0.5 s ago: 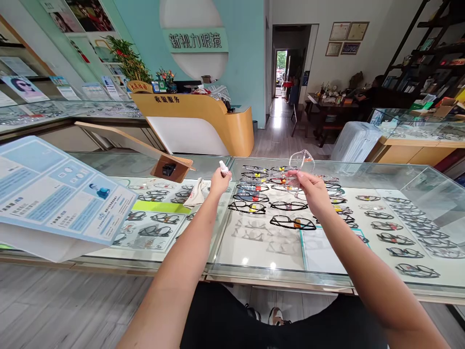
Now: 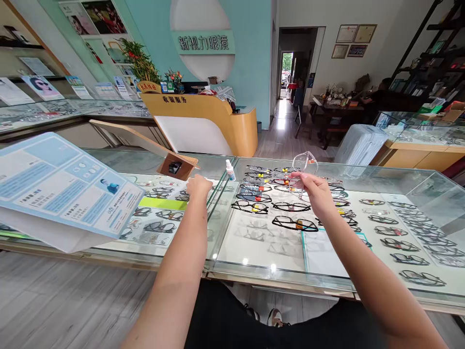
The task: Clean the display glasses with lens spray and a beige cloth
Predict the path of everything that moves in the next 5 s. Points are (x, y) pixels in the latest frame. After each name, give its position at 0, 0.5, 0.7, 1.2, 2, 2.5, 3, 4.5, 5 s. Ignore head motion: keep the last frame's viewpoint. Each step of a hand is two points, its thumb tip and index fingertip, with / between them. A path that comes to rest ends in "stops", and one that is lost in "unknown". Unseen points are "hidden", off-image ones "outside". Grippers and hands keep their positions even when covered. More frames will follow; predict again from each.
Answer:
beige cleaning cloth: (203, 182) (199, 174) (197, 169) (293, 137) (300, 139) (299, 141) (307, 140) (290, 149) (314, 150)
clear-framed glasses: (302, 172) (302, 172) (303, 170) (309, 137) (323, 122) (328, 121) (334, 119) (317, 131) (337, 120)
right hand: (301, 174)/(292, 176) (300, 175)/(290, 176) (301, 174)/(292, 175) (317, 132)/(292, 138) (332, 115)/(311, 121) (339, 114)/(317, 120) (342, 117)/(322, 123) (324, 130)/(306, 141) (349, 108)/(325, 117)

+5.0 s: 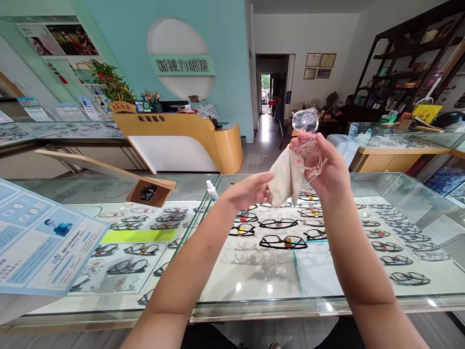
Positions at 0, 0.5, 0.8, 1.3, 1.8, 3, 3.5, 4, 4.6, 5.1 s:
beige cleaning cloth: (286, 176) (282, 170) (268, 169) (264, 166) (264, 168) (265, 170) (264, 173) (271, 178) (268, 175) (271, 173)
clear-framed glasses: (307, 142) (311, 141) (295, 144) (294, 144) (289, 144) (290, 142) (284, 144) (279, 141) (272, 140) (274, 139)
left hand: (275, 171)/(279, 184) (272, 162)/(274, 172) (259, 152)/(262, 162) (262, 154)/(265, 163) (271, 163)/(257, 158) (267, 155)/(256, 160) (274, 164)/(262, 162) (282, 175)/(277, 171) (275, 163)/(273, 163) (274, 165)/(274, 173)
right hand: (316, 132)/(296, 138) (318, 131)/(305, 138) (300, 140)/(289, 147) (290, 146)/(281, 149) (280, 150)/(271, 154) (284, 148)/(274, 149) (278, 150)/(267, 153) (281, 150)/(267, 154) (278, 156)/(255, 159) (295, 144)/(263, 156)

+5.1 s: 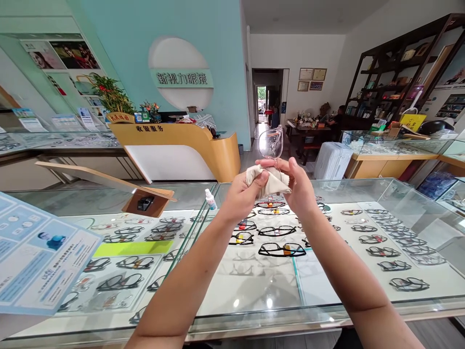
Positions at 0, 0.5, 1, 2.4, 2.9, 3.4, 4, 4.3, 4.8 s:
beige cleaning cloth: (269, 181) (261, 180) (267, 183) (253, 170) (247, 171) (247, 174) stops
clear-framed glasses: (271, 150) (272, 152) (274, 149) (264, 165) (255, 165) (259, 172) (260, 177) stops
left hand: (271, 173)/(272, 181) (271, 173)/(270, 167) (272, 178)/(272, 181) (261, 171)/(261, 165) (254, 163)/(252, 167) (256, 179)/(255, 174) (262, 174)/(256, 167) (248, 160)/(252, 171) (262, 175)/(255, 172)
right hand: (290, 154)/(261, 165) (275, 164)/(253, 164) (277, 160)/(264, 163) (268, 176)/(263, 187) (256, 183)/(245, 195) (268, 181)/(263, 197) (263, 182)/(258, 197) (260, 186)/(254, 200) (263, 187)/(256, 199)

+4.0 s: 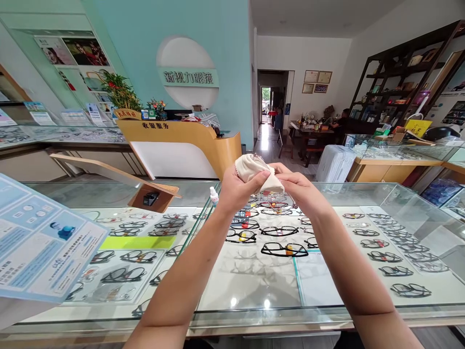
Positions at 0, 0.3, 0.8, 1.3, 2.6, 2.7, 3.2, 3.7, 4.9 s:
beige cleaning cloth: (256, 173) (256, 172) (256, 174) (255, 175) (237, 165) (240, 169) (235, 174) (196, 170) (207, 164)
clear-framed glasses: (269, 176) (270, 179) (269, 177) (268, 176) (283, 179) (284, 180) (285, 180) (262, 153) (265, 152)
left hand: (270, 173)/(263, 167) (257, 160)/(259, 170) (271, 175)/(263, 171) (268, 184)/(263, 167) (278, 200)/(254, 156) (281, 202)/(260, 158) (279, 197)/(257, 160) (253, 163)/(217, 144) (255, 162)/(228, 141)
right hand: (271, 182)/(266, 196) (269, 185)/(262, 198) (271, 187)/(264, 198) (275, 183)/(267, 195) (290, 180)/(285, 199) (290, 182)/(285, 202) (299, 169)/(289, 189) (286, 174)/(305, 146) (290, 168)/(296, 146)

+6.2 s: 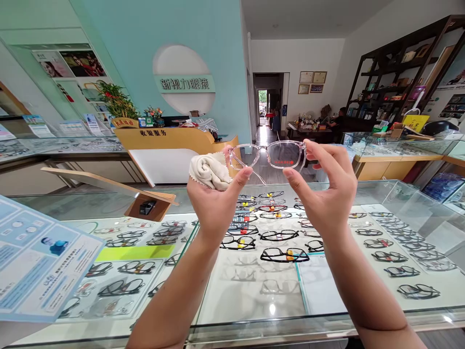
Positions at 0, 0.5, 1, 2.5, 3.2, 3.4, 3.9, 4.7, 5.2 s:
beige cleaning cloth: (210, 171) (212, 172) (204, 177) (209, 179) (210, 177) (209, 175) (203, 172) (226, 167) (256, 189)
clear-framed glasses: (265, 155) (266, 157) (258, 160) (262, 162) (266, 163) (267, 163) (264, 164) (274, 163) (278, 168)
left hand: (253, 166)/(230, 151) (255, 168)/(231, 157) (253, 169)/(222, 153) (257, 177)/(225, 159) (257, 175)/(228, 159) (260, 175)/(225, 152) (264, 179)/(222, 151) (247, 164)/(242, 159) (258, 169)/(265, 175)
right hand: (288, 169)/(297, 142) (290, 169)/(300, 141) (285, 173)/(289, 155) (304, 156)/(302, 150) (308, 154)/(305, 153) (309, 154)/(304, 154) (305, 155)/(301, 157) (304, 163)/(294, 159) (274, 188)/(272, 181)

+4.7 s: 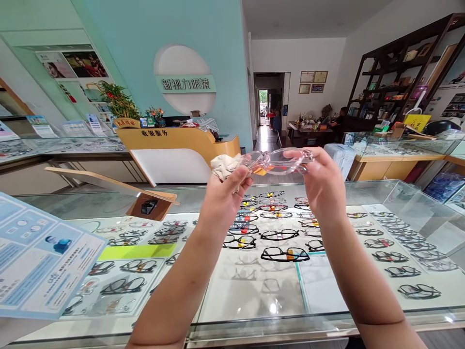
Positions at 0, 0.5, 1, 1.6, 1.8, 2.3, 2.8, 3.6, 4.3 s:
beige cleaning cloth: (227, 166) (257, 188) (228, 169) (204, 173) (208, 173) (214, 173) (214, 174) (204, 180) (244, 179)
clear-framed glasses: (275, 162) (279, 166) (275, 164) (276, 220) (275, 219) (275, 219) (274, 220) stops
dark thin-framed glasses with tag: hidden hidden hidden (271, 207) (271, 207) (271, 207) (271, 207) (271, 208) (257, 179)
left hand: (248, 163)/(243, 158) (259, 168)/(266, 174) (247, 156)/(244, 166) (198, 141)/(201, 177) (179, 141)/(203, 175) (200, 146)/(207, 178) (211, 145)/(209, 179) (229, 173)/(203, 206) (256, 172)/(259, 178)
right hand: (305, 163)/(294, 158) (274, 187)/(273, 180) (282, 179)/(283, 178) (280, 220)/(281, 221) (279, 223)/(280, 224) (280, 224)/(283, 227) (280, 224)/(284, 230) (279, 214)/(281, 220) (275, 191)/(253, 179)

